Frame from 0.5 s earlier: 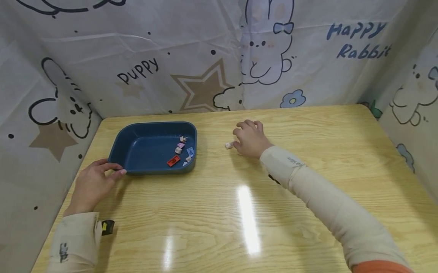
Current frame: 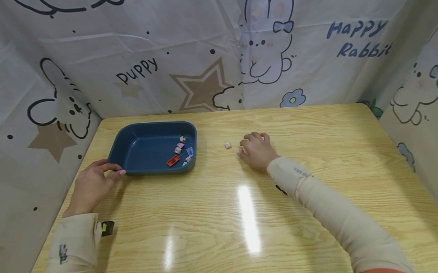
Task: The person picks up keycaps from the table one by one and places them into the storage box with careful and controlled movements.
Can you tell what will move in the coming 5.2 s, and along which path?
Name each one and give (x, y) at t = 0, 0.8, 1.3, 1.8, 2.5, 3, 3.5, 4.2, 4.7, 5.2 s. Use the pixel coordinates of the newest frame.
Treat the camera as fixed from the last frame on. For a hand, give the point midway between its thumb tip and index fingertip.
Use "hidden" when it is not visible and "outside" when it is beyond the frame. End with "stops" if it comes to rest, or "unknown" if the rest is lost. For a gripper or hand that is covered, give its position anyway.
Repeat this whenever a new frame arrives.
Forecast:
small pale pink keycap: (240, 152) (239, 153) (231, 148) (199, 144) (180, 145) (185, 146) stops
small pale pink keycap: hidden hidden hidden hidden (273, 163) (273, 163) (273, 163) (274, 163) (262, 159) (214, 144)
right hand: (234, 149) (233, 153) (226, 148) (196, 145) (175, 145) (199, 141) (248, 140) (266, 163) (256, 159) (211, 146)

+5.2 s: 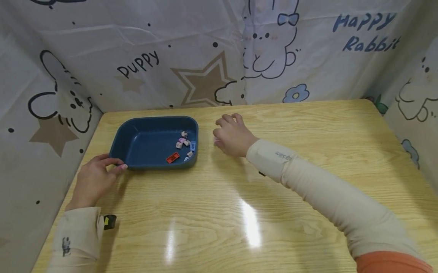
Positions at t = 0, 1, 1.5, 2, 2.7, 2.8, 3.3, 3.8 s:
small pale pink keycap: (216, 140) (185, 147) stops
small pale pink keycap: (229, 141) (229, 141) (229, 141) (229, 141) (229, 142) (230, 142) (229, 141) (197, 131)
right hand: (213, 142) (181, 142) (202, 135) (226, 134) (224, 143) (225, 143) (224, 143) (195, 132)

